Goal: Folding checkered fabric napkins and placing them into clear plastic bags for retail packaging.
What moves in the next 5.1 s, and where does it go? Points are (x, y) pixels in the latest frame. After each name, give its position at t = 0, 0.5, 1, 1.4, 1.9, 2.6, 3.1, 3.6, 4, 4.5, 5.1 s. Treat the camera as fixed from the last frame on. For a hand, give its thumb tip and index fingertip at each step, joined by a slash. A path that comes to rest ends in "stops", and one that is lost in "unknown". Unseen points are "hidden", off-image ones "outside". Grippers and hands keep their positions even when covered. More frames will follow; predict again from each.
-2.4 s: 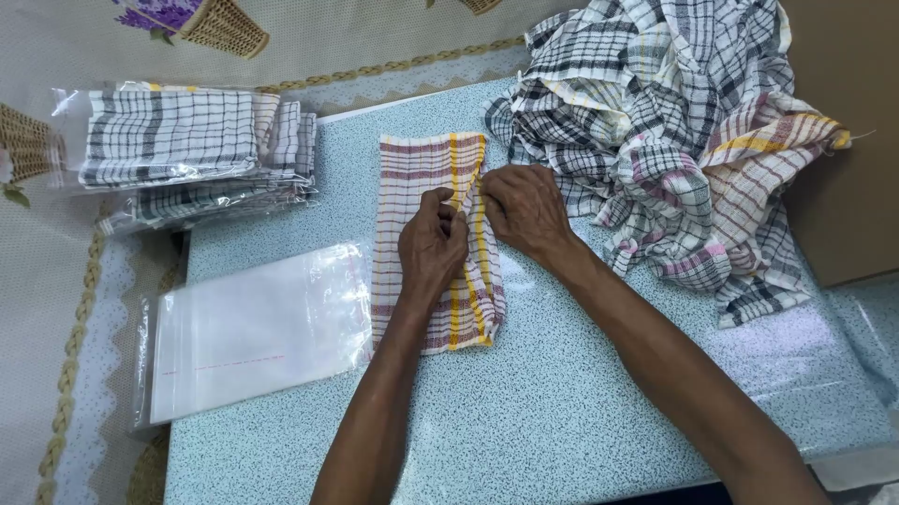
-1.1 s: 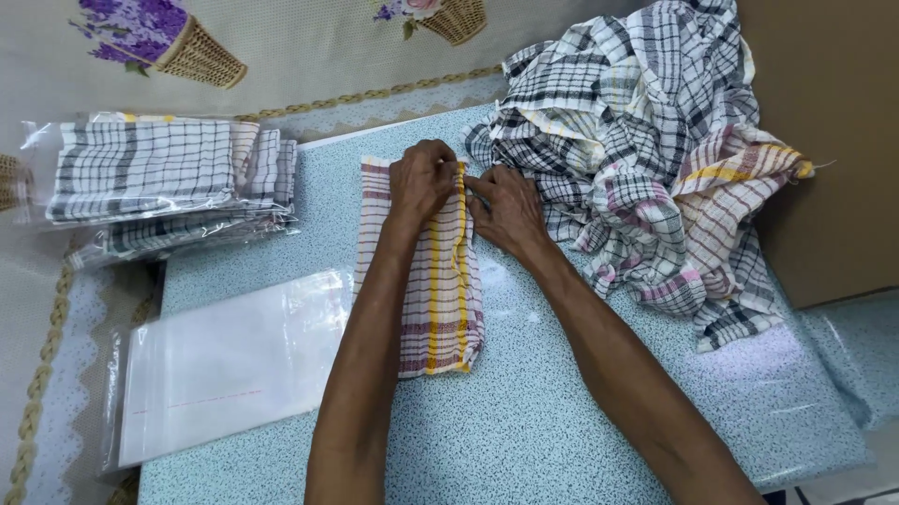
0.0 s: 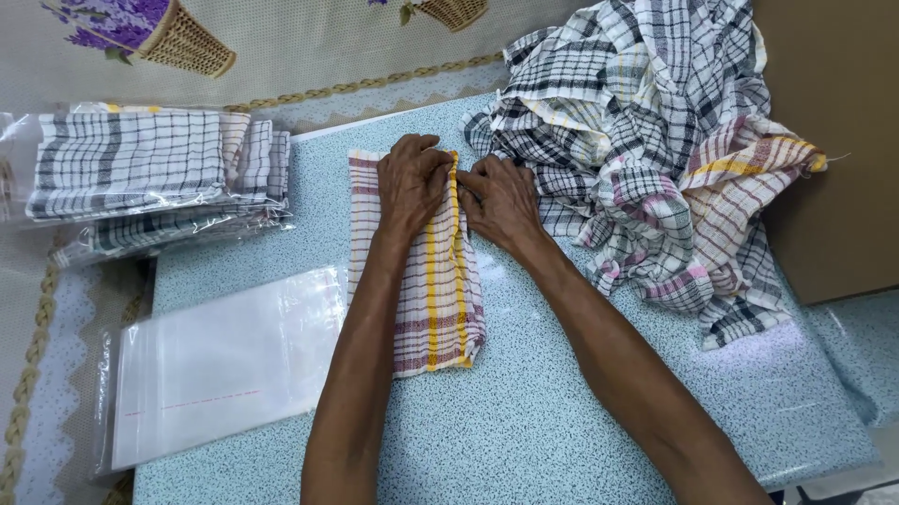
left hand: (446, 166)/(449, 164) (455, 170)/(452, 158) (460, 174)/(453, 157) (459, 175)/(455, 158) (457, 169)/(453, 157) (453, 166)/(452, 157) (444, 164)/(438, 161) (444, 173)/(444, 151) (430, 164)/(427, 151) (428, 164)/(441, 156) (453, 172)/(446, 151)
right hand: (469, 194)/(458, 181) (463, 211)/(456, 197) (465, 272)/(458, 260) (479, 346)/(472, 346) (507, 341)/(490, 325) (489, 355)/(482, 353) (489, 356)/(485, 353) (491, 358)/(484, 357) (486, 361)/(480, 353) (493, 366)/(476, 352) (484, 355)/(477, 353)

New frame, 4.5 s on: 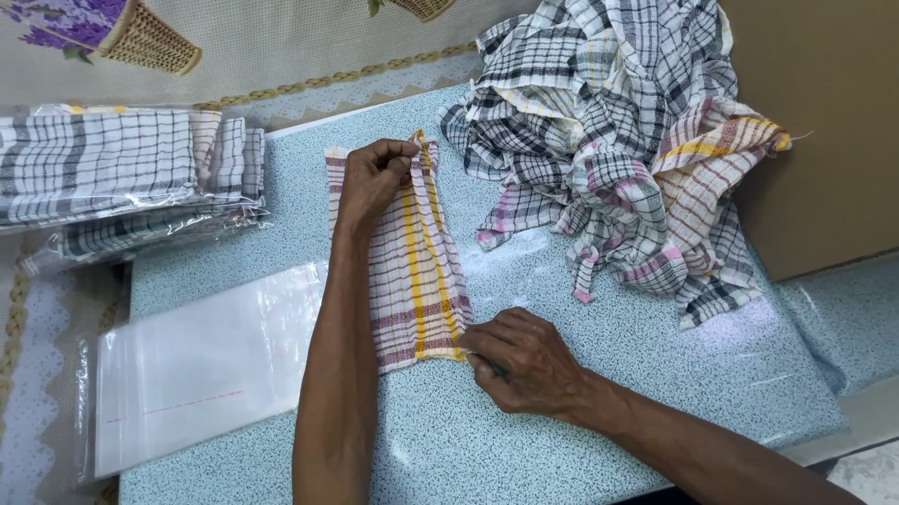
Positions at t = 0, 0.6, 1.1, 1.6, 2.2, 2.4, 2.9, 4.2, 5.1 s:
left hand: (404, 160)/(417, 152) (430, 167)/(422, 146) (413, 164)/(408, 141) (410, 162)/(403, 139) (405, 158)/(398, 138) (407, 157)/(399, 140) (406, 161)/(403, 144) (403, 152)/(394, 137) (418, 166)/(400, 128)
right hand: (475, 358)/(458, 346) (466, 348)/(460, 347) (476, 302)/(460, 291) (433, 183)/(419, 173) (424, 231)/(428, 220) (439, 271)/(442, 256) (462, 313)/(454, 294) (417, 180)/(419, 170) (429, 161)/(425, 154)

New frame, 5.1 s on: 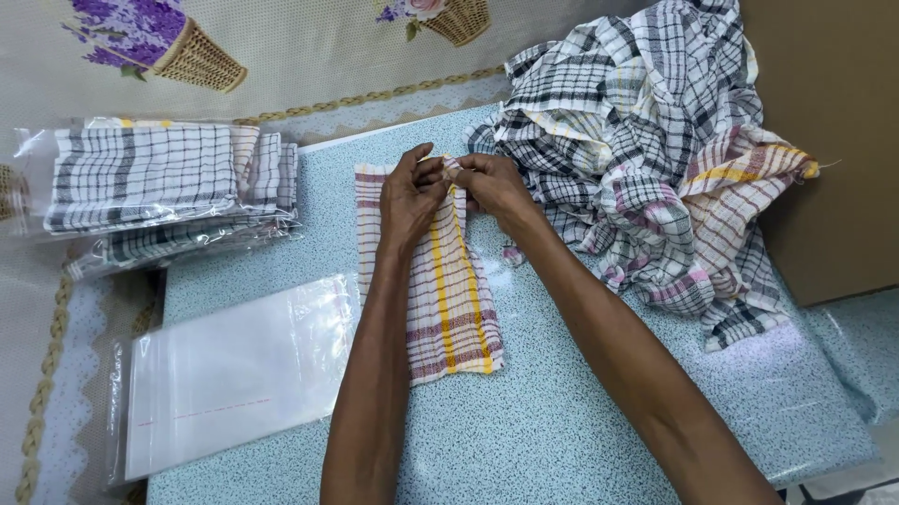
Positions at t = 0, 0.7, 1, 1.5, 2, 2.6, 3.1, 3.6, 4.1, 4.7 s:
left hand: (449, 182)/(432, 145) (441, 179)/(429, 141) (437, 178)/(428, 144) (435, 164)/(434, 150) (417, 160)/(420, 154) (402, 161)/(407, 159) (418, 173)/(419, 170) (418, 177)/(420, 174) (419, 176)/(417, 173) (415, 170)/(417, 166)
right hand: (458, 177)/(453, 170) (456, 173)/(448, 161) (462, 164)/(462, 160) (442, 167)/(441, 162) (445, 203)/(446, 198) (472, 376)/(478, 383) (503, 352)/(486, 361) (465, 242)/(474, 239) (447, 207)/(460, 191) (456, 169)/(453, 173)

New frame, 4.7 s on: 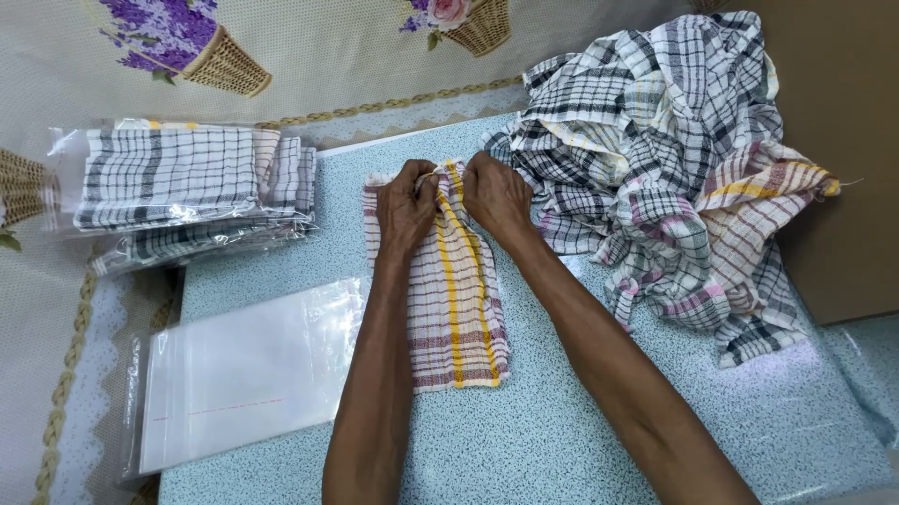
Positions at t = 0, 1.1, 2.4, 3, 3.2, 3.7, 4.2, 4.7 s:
left hand: (432, 178)/(434, 174) (456, 167)/(454, 159) (453, 161)/(445, 167) (418, 166)/(424, 138) (438, 201)/(470, 196) (454, 194)/(460, 201) (457, 197)/(469, 176) (455, 183)/(454, 165)
right hand: (473, 178)/(469, 181) (472, 226)/(462, 213) (482, 315)/(489, 271) (515, 327)/(506, 295) (515, 327)/(505, 300) (522, 320)/(508, 310) (531, 339)/(516, 330) (537, 342)/(518, 314)

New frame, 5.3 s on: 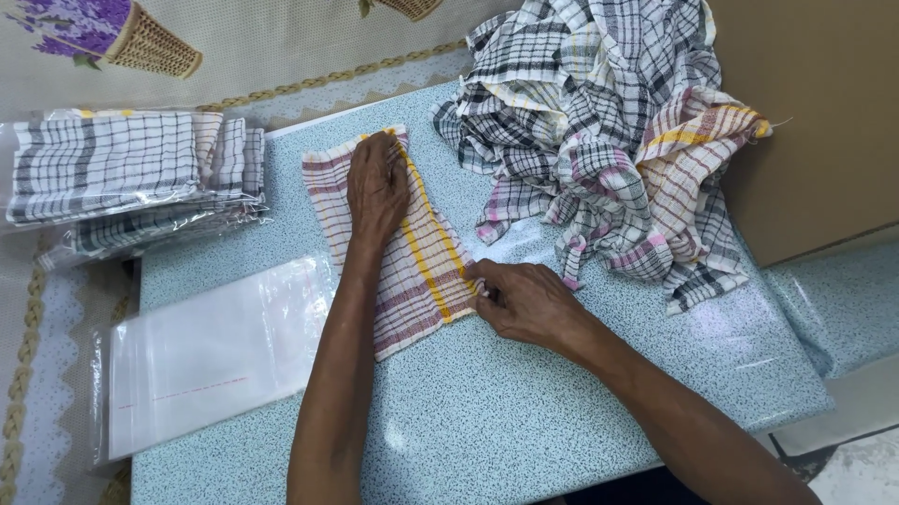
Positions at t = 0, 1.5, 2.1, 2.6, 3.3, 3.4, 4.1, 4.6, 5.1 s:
left hand: (397, 159)/(394, 142) (388, 157)/(381, 131) (418, 195)/(414, 168) (386, 159)/(373, 131) (423, 134)/(408, 113) (404, 141)/(396, 117) (368, 361)/(377, 354) (358, 366)/(357, 361) (357, 356)/(349, 325)
right hand: (484, 302)/(469, 284) (434, 337)/(442, 274) (379, 326)/(365, 294) (374, 349)/(363, 300) (370, 356)/(361, 308) (373, 354)/(358, 308) (389, 382)/(378, 330) (385, 370)/(383, 328) (456, 313)/(425, 302)

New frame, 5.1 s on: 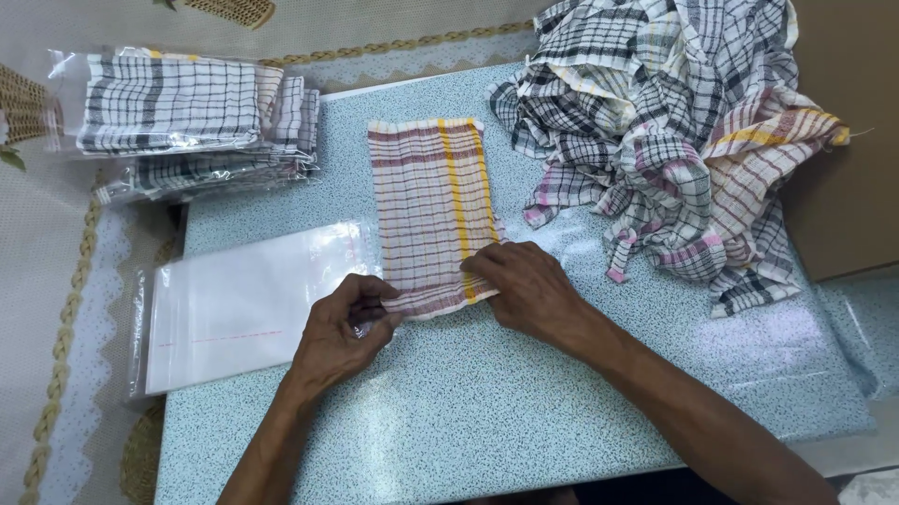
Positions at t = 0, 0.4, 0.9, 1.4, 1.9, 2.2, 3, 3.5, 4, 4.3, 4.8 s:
white checkered napkin with maroon and yellow stripes: (435, 219) (435, 206) (438, 207) (439, 207) (438, 208) (437, 207) (436, 196) (430, 197) (451, 229) (446, 220) (446, 220)
left hand: (400, 320)/(394, 289) (386, 285)/(386, 264) (391, 299)/(391, 251) (393, 284)/(399, 270) (388, 275)/(376, 245) (395, 275)/(376, 252) (399, 281)/(410, 268) (404, 284)/(411, 276) (385, 226)/(388, 217) (377, 203)/(383, 196) (375, 204)/(374, 184)
right hand: (500, 290)/(470, 276) (511, 258)/(505, 254) (514, 240)/(513, 242) (516, 245)/(510, 236) (515, 245)/(515, 243) (508, 249)/(516, 235) (481, 280)/(468, 256) (509, 251)/(495, 249) (488, 179)/(480, 168) (479, 178)/(478, 166) (481, 167)/(489, 133)

